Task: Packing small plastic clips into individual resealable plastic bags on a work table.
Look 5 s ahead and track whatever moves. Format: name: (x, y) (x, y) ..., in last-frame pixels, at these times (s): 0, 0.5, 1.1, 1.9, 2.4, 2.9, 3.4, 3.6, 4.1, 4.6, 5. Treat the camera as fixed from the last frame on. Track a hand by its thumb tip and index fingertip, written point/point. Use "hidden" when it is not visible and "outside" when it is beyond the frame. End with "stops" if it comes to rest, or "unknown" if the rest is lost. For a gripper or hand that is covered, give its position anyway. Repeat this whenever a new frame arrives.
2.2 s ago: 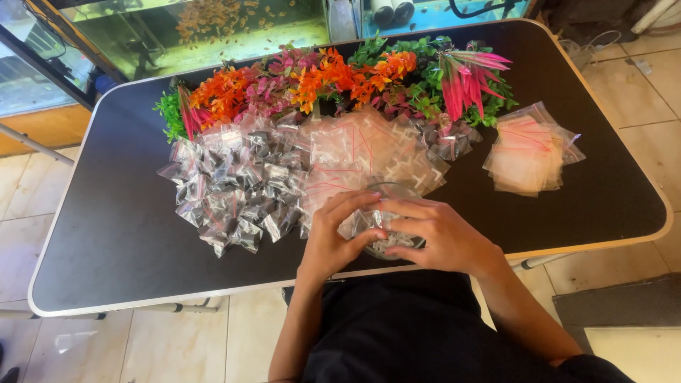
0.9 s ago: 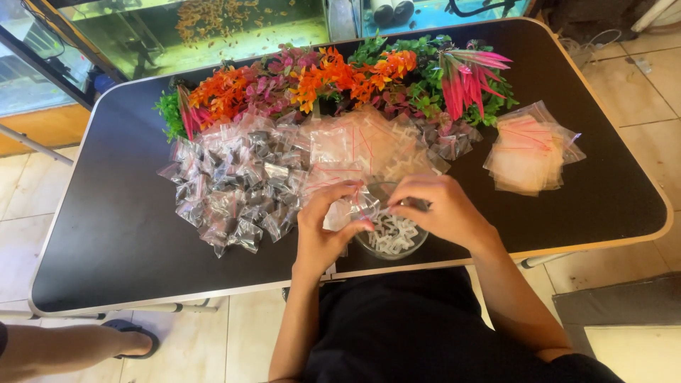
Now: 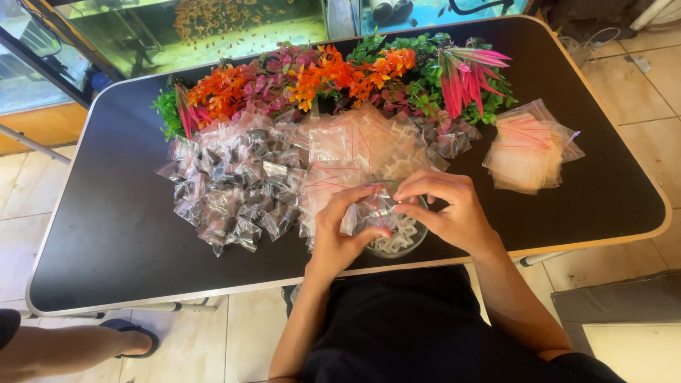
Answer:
clear zip bag with red seal: (369, 211) (384, 212) (381, 214) (381, 215) (389, 225) (390, 227) (381, 223) (335, 211) (336, 190) (337, 183) (337, 183)
clear zip bag with red seal: hidden hidden hidden hidden hidden hidden hidden hidden (524, 159) (512, 162) (457, 161)
left hand: (394, 234)/(375, 189) (371, 219)/(393, 196) (377, 206)/(372, 203) (368, 204)/(364, 205) (374, 209)/(372, 214) (372, 210)/(369, 217) (362, 207)/(360, 214) (320, 197)/(321, 200) (308, 188)/(308, 175) (312, 185)/(303, 169) (340, 206)/(339, 190)
right hand: (394, 205)/(395, 201) (392, 204)/(388, 189) (397, 200)/(392, 196) (395, 204)/(388, 195) (377, 214)/(372, 191) (382, 216)/(401, 196) (399, 206)/(427, 188) (437, 185)/(461, 172) (512, 188)/(515, 173) (514, 175)/(509, 171) (472, 165)/(482, 161)

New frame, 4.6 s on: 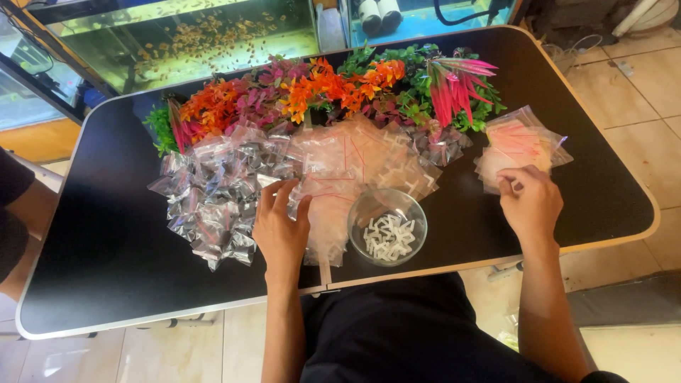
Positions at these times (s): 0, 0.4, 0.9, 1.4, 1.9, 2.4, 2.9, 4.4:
clear zip bag with red seal: (502, 170) (449, 171) (418, 185) (409, 197) (380, 218) (381, 228) (372, 220) (341, 232)
left hand: (306, 198)/(297, 183) (334, 219)/(333, 203) (301, 204)/(310, 187) (325, 201)/(332, 191) (360, 222)/(355, 218) (370, 225)/(371, 222) (373, 227)/(361, 226) (367, 249)/(354, 211)
right hand: (505, 182)/(500, 179) (463, 174)/(473, 171) (427, 194)/(439, 171) (412, 213)/(417, 209) (382, 237)/(390, 228) (371, 239)/(367, 232) (383, 237)/(373, 231) (378, 241)/(372, 237)

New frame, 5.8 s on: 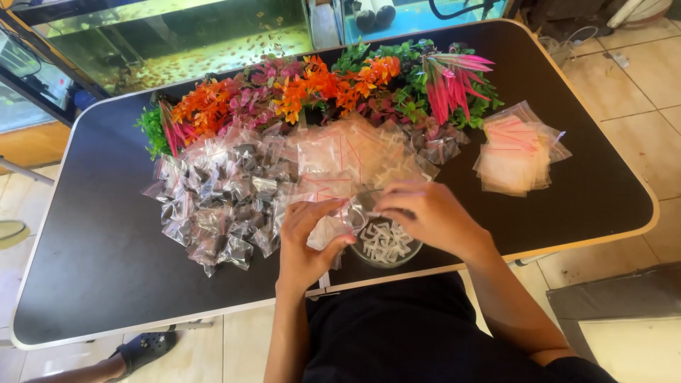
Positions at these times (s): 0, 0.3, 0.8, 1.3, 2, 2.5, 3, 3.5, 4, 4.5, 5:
clear zip bag with red seal: (337, 222) (341, 222) (356, 216) (368, 214) (379, 209) (371, 223) (376, 234) (359, 231) (361, 229) (320, 198) (324, 197)
left hand: (360, 238)/(343, 202) (363, 241)/(348, 201) (352, 233)/(352, 194) (378, 237)/(363, 198) (349, 216)/(357, 197) (363, 221)/(354, 209) (357, 221)/(358, 226) (343, 215)/(344, 225) (347, 215)/(345, 225) (301, 198)/(296, 183) (320, 201)/(278, 170)
right hand: (381, 211)/(376, 215) (384, 201)/(376, 209) (382, 215)/(373, 192) (386, 202)/(388, 189) (385, 193)/(392, 168) (374, 217)/(374, 190) (363, 228)/(359, 202) (370, 223)/(396, 213) (377, 225)/(412, 210) (490, 176)/(505, 155) (498, 176)/(499, 174)

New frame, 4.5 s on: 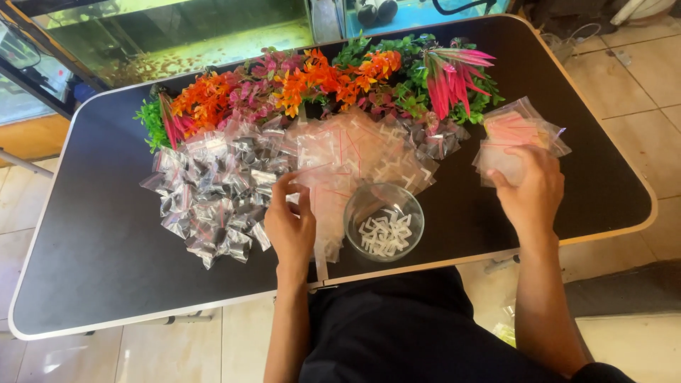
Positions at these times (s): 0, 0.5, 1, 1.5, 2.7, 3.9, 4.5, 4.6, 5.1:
clear zip bag with red seal: (503, 164) (514, 163) (405, 181) (375, 209) (340, 218) (347, 213) (354, 218) stops
left hand: (302, 192)/(298, 177) (322, 195)/(280, 164) (368, 216)/(351, 174) (364, 202)/(356, 197) (362, 215)/(347, 210) (347, 207)/(348, 206) (359, 213)/(358, 210) stops
right hand: (493, 174)/(508, 153) (500, 174)/(501, 171) (437, 198)/(436, 194) (386, 230)/(381, 195) (376, 241)/(371, 230) (385, 205)/(380, 206) (381, 202)/(375, 205) stops

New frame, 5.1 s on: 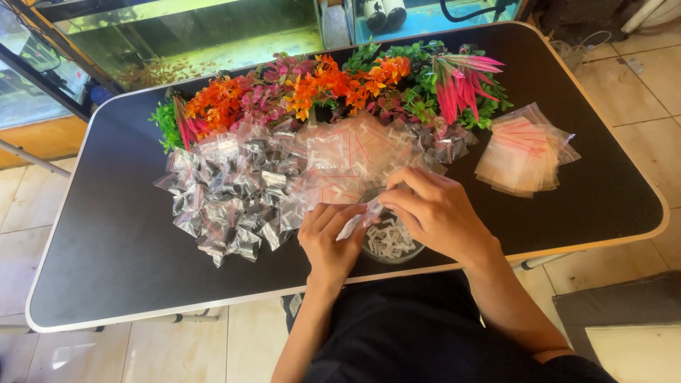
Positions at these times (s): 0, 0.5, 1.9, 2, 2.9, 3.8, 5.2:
clear zip bag with red seal: (361, 218) (362, 213) (381, 223) (388, 227) (392, 226) (389, 225) (312, 203)
left hand: (369, 213)/(366, 210) (366, 208)/(360, 208) (365, 216)/(364, 220) (366, 218)/(365, 222) (372, 219)/(372, 222) (371, 218)/(369, 220) (276, 195)/(285, 210)
right hand: (389, 198)/(383, 203) (373, 216)/(365, 200) (375, 221)/(370, 220) (373, 224)/(368, 223) (377, 223)/(374, 223) (374, 222)/(377, 209) (497, 156)/(527, 159)

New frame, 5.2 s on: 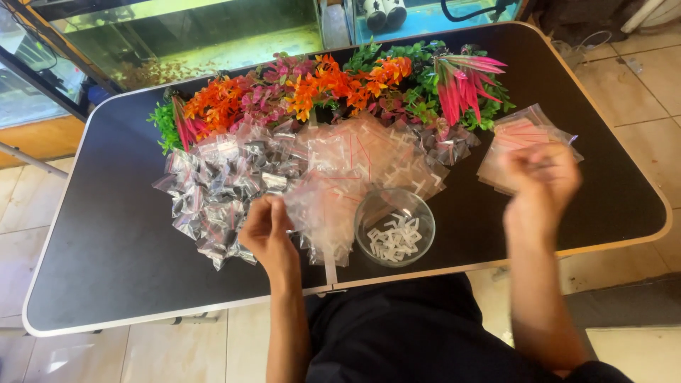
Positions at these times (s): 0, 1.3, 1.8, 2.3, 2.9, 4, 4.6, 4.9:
clear zip bag with red seal: (314, 206) (333, 199) stops
clear zip bag with red seal: (509, 166) (516, 171) (386, 217) (369, 221) (386, 229) (379, 222) (382, 220) (374, 223)
left hand: (278, 198)/(287, 213) (323, 196)/(317, 188) (350, 209)/(365, 231) (359, 211)/(356, 212) (378, 221)/(384, 215) (383, 222)/(372, 219) (379, 218)/(371, 217) (381, 221)/(367, 222)
right hand: (501, 159)/(532, 162) (501, 172)/(502, 164) (417, 249)/(409, 235) (389, 239)/(390, 237) (395, 219)/(390, 213) (389, 236)/(382, 228) (388, 240)/(380, 233) (384, 241)/(378, 228)

